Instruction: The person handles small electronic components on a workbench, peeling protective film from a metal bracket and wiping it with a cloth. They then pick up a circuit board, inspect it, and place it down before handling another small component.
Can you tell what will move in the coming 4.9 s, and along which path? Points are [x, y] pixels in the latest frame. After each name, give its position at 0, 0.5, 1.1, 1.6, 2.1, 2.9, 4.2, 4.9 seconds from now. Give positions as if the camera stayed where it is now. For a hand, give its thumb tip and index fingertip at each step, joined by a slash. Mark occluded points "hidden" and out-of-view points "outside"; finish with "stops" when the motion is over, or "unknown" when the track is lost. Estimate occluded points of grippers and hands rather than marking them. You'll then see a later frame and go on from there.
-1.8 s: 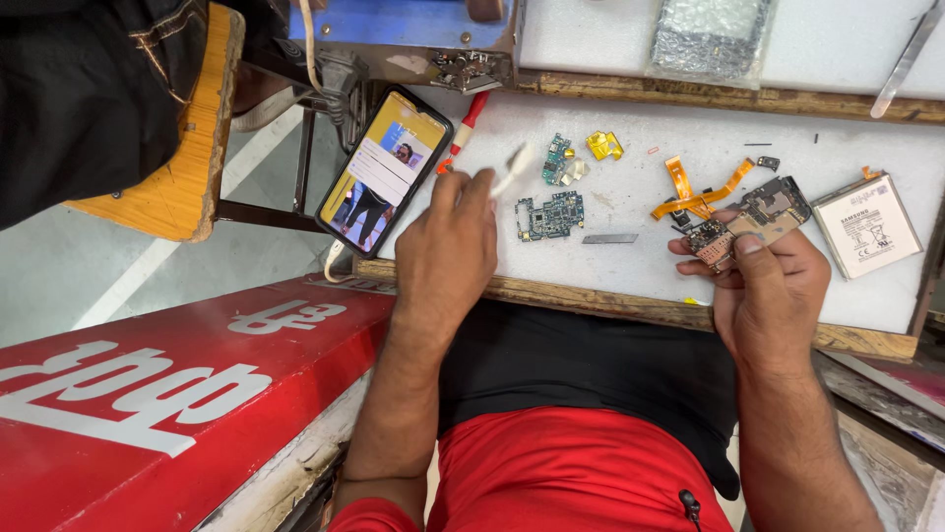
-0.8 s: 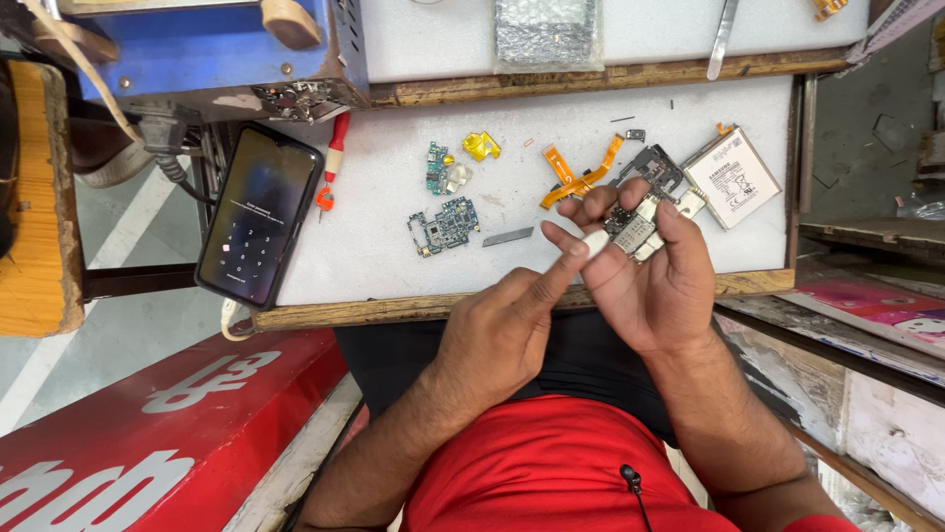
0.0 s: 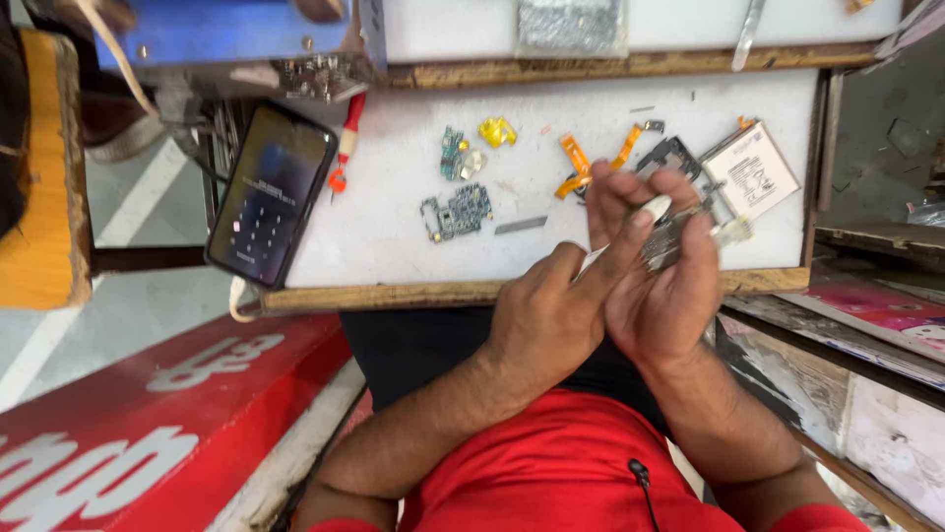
white toothbrush: [596, 256] [583, 261] [376, 212] stops
phone motherboard with metal shields: [679, 239] [700, 242] [658, 261] [621, 273] [561, 264] [564, 237] [544, 228] [544, 228]
small teal circuit board: [452, 154] [452, 154] [452, 154] [452, 154] [452, 154] [451, 148] [560, 244] [569, 251]
left hand: [596, 297]/[636, 242] [549, 296]/[574, 251] [529, 291]/[502, 235] [604, 323]/[576, 244] [544, 304]/[526, 236] [466, 186]/[433, 152] [568, 285]/[559, 206] [577, 299]/[566, 214]
right hand: [708, 216]/[661, 187] [736, 230]/[692, 206] [708, 248]/[648, 180] [665, 273]/[612, 192] [602, 271]/[597, 232] [609, 232]/[607, 218] [607, 259]/[610, 217] [599, 294]/[601, 238]

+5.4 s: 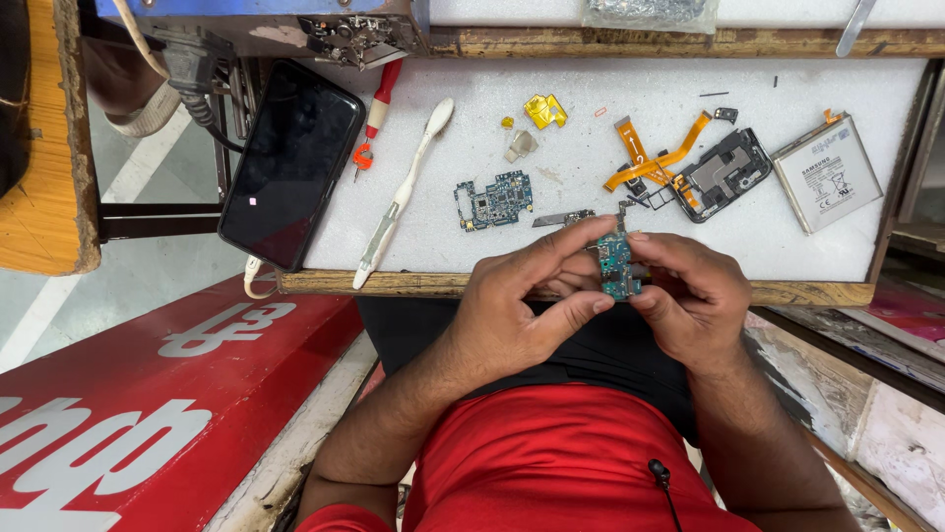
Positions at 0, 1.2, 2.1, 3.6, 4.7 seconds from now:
small teal circuit board: [616, 262] [610, 251] [600, 252] [650, 237] [639, 225]
thin dark pick tool: hidden hidden hidden [370, 152] [583, 234]
left hand: [605, 304]/[605, 219] [582, 283]/[594, 232] [570, 278]/[581, 240] [390, 163]/[384, 164] [574, 237]/[574, 219]
right hand: [634, 294]/[637, 239] [637, 255]/[630, 220] [626, 259]/[627, 229] [639, 241]/[636, 228] [627, 221]/[626, 202]

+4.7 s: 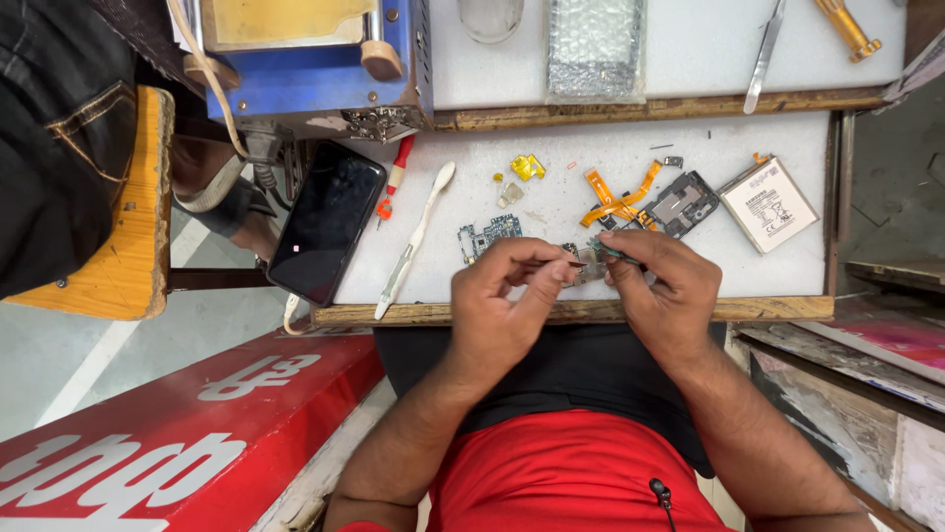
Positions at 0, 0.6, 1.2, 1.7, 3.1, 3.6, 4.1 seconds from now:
small teal circuit board: [617, 254] [621, 253] [617, 250] [623, 244] [632, 244] [645, 242] [645, 250]
thin dark pick tool: [569, 263] [588, 264] hidden hidden hidden hidden hidden
left hand: [561, 266]/[559, 251] [586, 268]/[579, 250] [586, 258]/[585, 240] [570, 260]/[586, 231] [576, 260]/[596, 237] [591, 257]/[606, 234] [592, 254]/[606, 239]
right hand: [611, 254]/[607, 237] [615, 250]/[613, 239] [606, 249]/[605, 236] [611, 248]/[610, 236] [617, 254]/[616, 241] [629, 253]/[629, 245] [627, 257]/[625, 244]

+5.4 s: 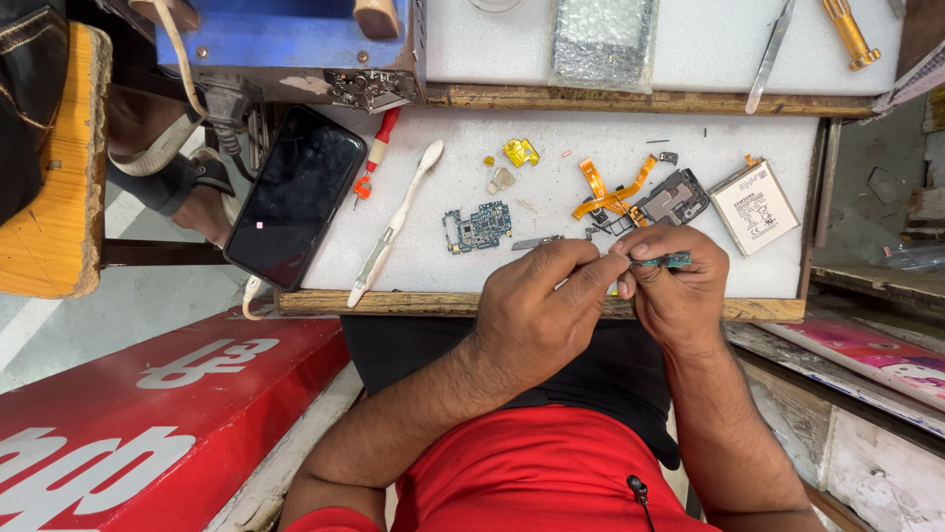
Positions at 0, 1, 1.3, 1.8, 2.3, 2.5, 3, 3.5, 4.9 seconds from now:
small teal circuit board: [661, 262] [639, 244] [641, 242] [641, 254] [639, 249] [620, 254] [616, 236] [579, 255] [590, 249]
left hand: [601, 281]/[621, 256] [581, 256]/[601, 237] [586, 249]/[605, 235] [591, 253]/[613, 239] [604, 251]/[612, 236] [572, 262]/[588, 243] [581, 248]/[585, 235] [546, 264]/[551, 249] [556, 259]/[558, 244]
right hand: [640, 261]/[640, 254] [623, 249]/[623, 235] [624, 246]/[625, 234] [622, 254]/[623, 243] [622, 255]/[621, 241] [607, 255]/[608, 245] [600, 243]/[596, 232] [568, 258]/[567, 245] [578, 255]/[579, 243]

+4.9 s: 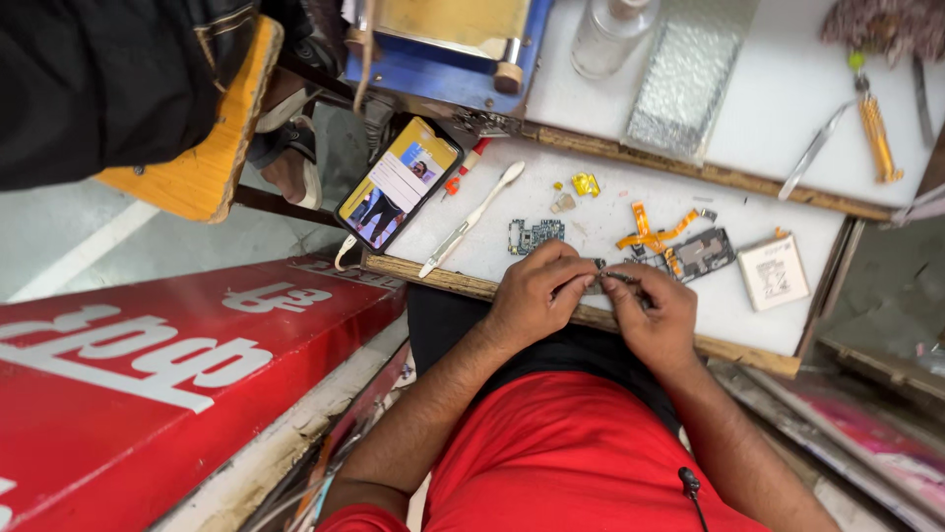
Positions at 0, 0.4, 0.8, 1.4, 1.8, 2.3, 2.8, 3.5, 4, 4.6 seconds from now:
small teal circuit board: [620, 278] [612, 269] [641, 267] [638, 268] [646, 275] [661, 295] [649, 287] [646, 281] [665, 290] [674, 293]
thin dark pick tool: hidden hidden hidden hidden hidden [598, 314] [586, 296] [589, 303] [590, 308] hidden
left hand: [589, 279]/[593, 267] [581, 269]/[593, 255] [613, 272]/[614, 263] [610, 273]/[614, 262] [619, 279]/[625, 264] [625, 306]/[637, 286] [615, 294]/[630, 273] [606, 286]/[618, 273] [634, 294]/[639, 284] [637, 307]/[642, 292]
right hand: [608, 280]/[611, 270] [600, 272]/[604, 260] [622, 274]/[624, 267] [621, 272]/[621, 265] [628, 277]/[628, 267] [647, 294]/[644, 288] [633, 288]/[633, 280] [633, 284]/[633, 276] [648, 291]/[646, 284] [655, 295]/[651, 289]

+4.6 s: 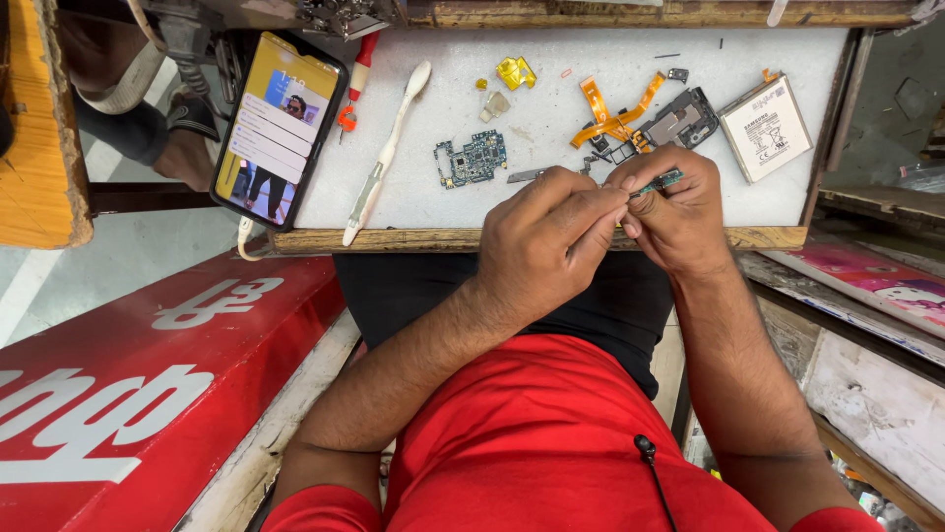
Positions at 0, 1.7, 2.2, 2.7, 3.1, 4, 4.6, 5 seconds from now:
small teal circuit board: [657, 183] hidden hidden hidden [645, 294] [607, 223] stops
thin dark pick tool: hidden [444, 173] [434, 173] [430, 175] [428, 160] hidden hidden hidden
left hand: [617, 213]/[619, 193] [449, 173]/[442, 162] [446, 171]/[439, 159] [442, 169]/[439, 160] [425, 166]/[427, 152] [567, 236]/[572, 214] [561, 233]/[568, 208] [557, 228]/[568, 199]
right hand: [636, 191]/[629, 185] [896, 480]/[788, 481] [875, 487]/[773, 481] unknown

